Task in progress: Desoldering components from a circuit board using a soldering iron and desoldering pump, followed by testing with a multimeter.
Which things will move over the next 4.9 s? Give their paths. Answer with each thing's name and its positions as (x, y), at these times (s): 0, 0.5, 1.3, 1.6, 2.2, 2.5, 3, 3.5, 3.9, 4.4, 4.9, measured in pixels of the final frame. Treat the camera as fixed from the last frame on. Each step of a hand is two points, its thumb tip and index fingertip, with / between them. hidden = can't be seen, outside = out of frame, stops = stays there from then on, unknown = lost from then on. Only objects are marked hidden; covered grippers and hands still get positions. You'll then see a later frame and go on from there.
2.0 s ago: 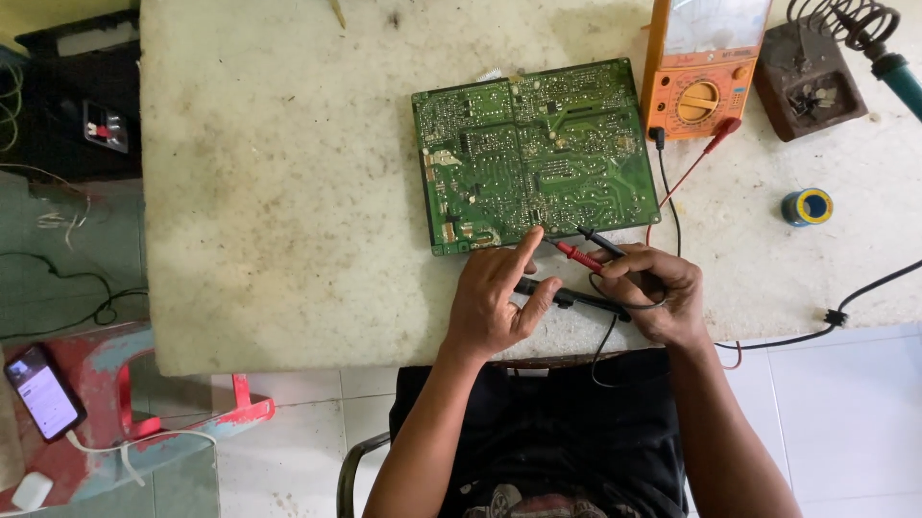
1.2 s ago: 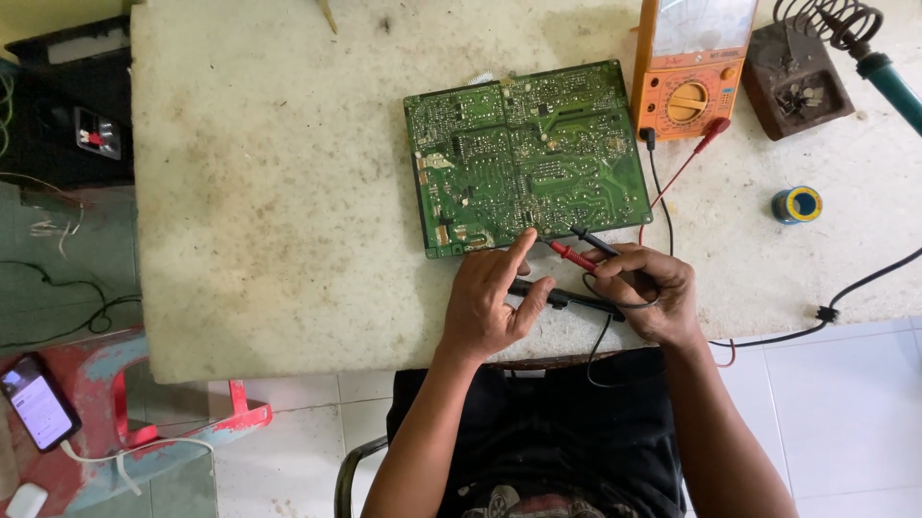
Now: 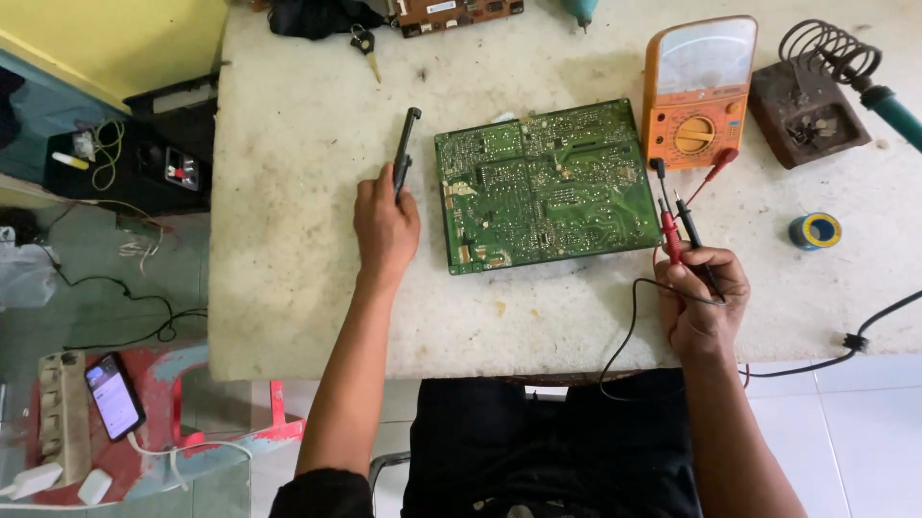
green and brown circuit board: (545, 186) (545, 186) (546, 178) (524, 165) (511, 90) (508, 147) (532, 207) (530, 223) (526, 215) stops
red multimeter probe: (671, 239) (669, 237) (688, 239) (693, 239) (693, 237) (694, 234) (697, 233) (691, 234) (626, 263) (519, 301) (525, 305)
black multimeter probe: (691, 233) (691, 233) (707, 234) (711, 234) (711, 233) (713, 231) (713, 229) (707, 229) (666, 262) (651, 271) (644, 245)
left hand: (406, 191)/(391, 165) (426, 181)/(403, 158) (545, 256)/(546, 234) (512, 212)/(517, 190) (430, 61)/(432, 90) (416, 140)/(426, 142) (452, 204)/(460, 204) (464, 235)/(466, 232) (521, 307)/(516, 281) (533, 295)/(537, 269) (548, 297)/(552, 267)
right hand: (669, 266)/(689, 262) (668, 264)/(687, 261) (682, 265)/(698, 262) (689, 267)/(704, 262) (688, 266)/(710, 264) (689, 265)/(707, 261) (690, 264)/(710, 259) (689, 265)/(708, 260) (632, 291)/(649, 288) (669, 307)/(643, 291) (602, 265)/(626, 253)

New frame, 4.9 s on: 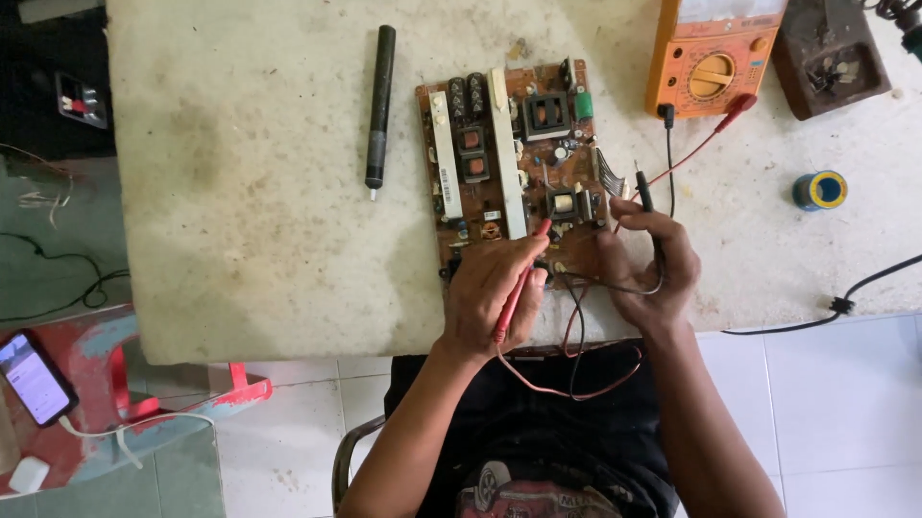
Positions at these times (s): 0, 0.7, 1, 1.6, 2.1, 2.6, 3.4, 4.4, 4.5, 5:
red multimeter probe: (517, 288) (498, 263) (486, 261) (495, 262) (509, 265) (509, 266) (507, 266) (505, 254) stops
black multimeter probe: (650, 213) (643, 245) (643, 245) (597, 268) (597, 261) stops
left hand: (543, 277)/(549, 243) (523, 254)/(520, 218) (522, 251)/(517, 222) (527, 244)/(524, 233) (540, 244)/(539, 232) (538, 243)/(538, 232) (542, 245)/(539, 233) (540, 231)/(536, 219) (544, 229)/(539, 216) (547, 228)/(543, 215)
right hand: (601, 235)/(629, 222) (606, 266)/(617, 258) (637, 272)/(622, 267) (569, 255)/(574, 247) (568, 247)/(567, 237) stops

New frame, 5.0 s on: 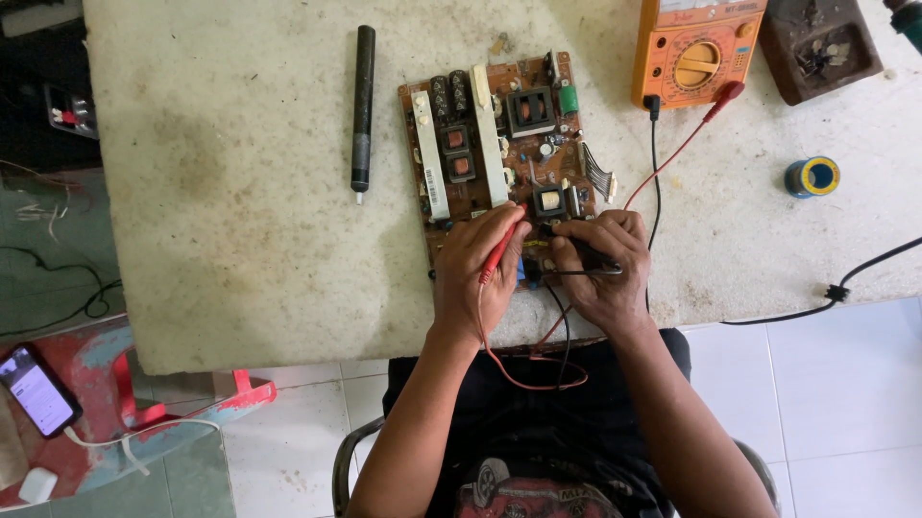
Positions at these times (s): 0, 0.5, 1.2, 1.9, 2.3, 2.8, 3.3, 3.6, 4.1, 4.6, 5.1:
red multimeter probe: (497, 253) (496, 253) (495, 255) (488, 153) (503, 132) (503, 133) (505, 135) (504, 136) (500, 136) (538, 100) (558, 115)
left hand: (533, 225)/(529, 213) (532, 227)/(530, 214) (532, 229)/(528, 214) (524, 150)/(525, 159) (534, 139)/(524, 147) (537, 143)/(530, 148) (539, 144)/(531, 154) (536, 145)/(529, 155) (533, 139)/(528, 151) (568, 112)/(561, 117) (588, 120)/(583, 122)

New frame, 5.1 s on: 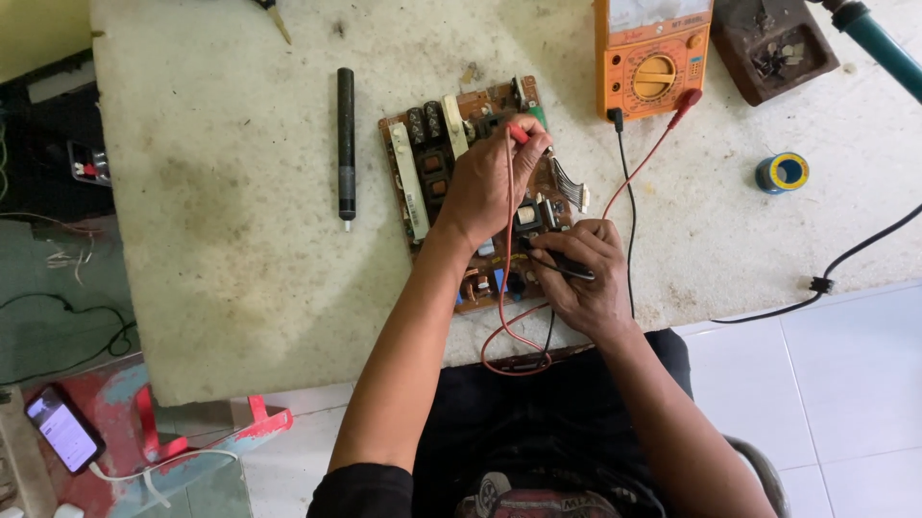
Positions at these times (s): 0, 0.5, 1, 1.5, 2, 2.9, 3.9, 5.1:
red multimeter probe: (519, 135) (524, 139) (530, 141) (536, 143) (533, 144) (509, 145) stops

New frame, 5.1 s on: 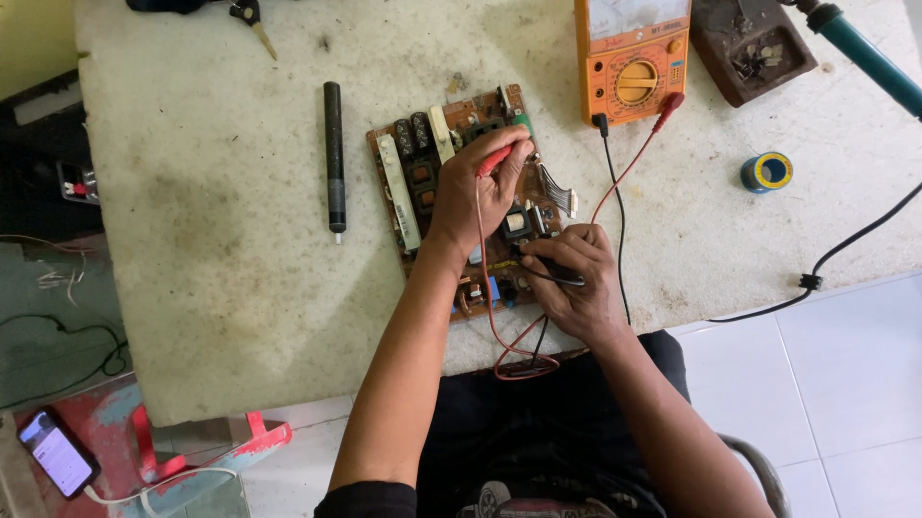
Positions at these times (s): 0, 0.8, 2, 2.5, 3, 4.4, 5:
black multimeter probe: (556, 268) (556, 268) (573, 163) (571, 164) (571, 165) (639, 279) (590, 297)
right hand: (525, 257)/(523, 249) (526, 256)/(522, 248) (556, 156)/(557, 147) (554, 155)/(555, 145) (553, 154)/(556, 145) (607, 264)/(608, 262) (566, 289)/(564, 275)

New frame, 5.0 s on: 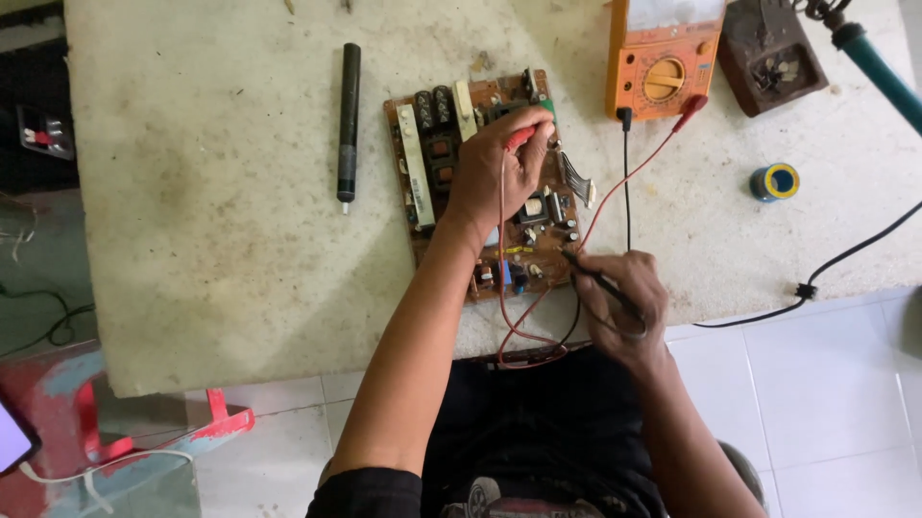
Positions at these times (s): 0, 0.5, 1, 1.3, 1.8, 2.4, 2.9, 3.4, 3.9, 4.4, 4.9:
black multimeter probe: (608, 285) (609, 285) (623, 282) (620, 286) (618, 289) (624, 306) (621, 301) (620, 298) (616, 304) (613, 296) (610, 278)
right hand: (584, 275)/(583, 261) (587, 282)/(589, 263) (603, 272)/(609, 262) (603, 276)/(607, 265) (600, 278)/(603, 267) (600, 293)/(605, 293) (593, 290)/(599, 290) (590, 282)/(593, 279) (590, 293)/(594, 291) (578, 289)/(582, 285) (577, 281)/(576, 278)

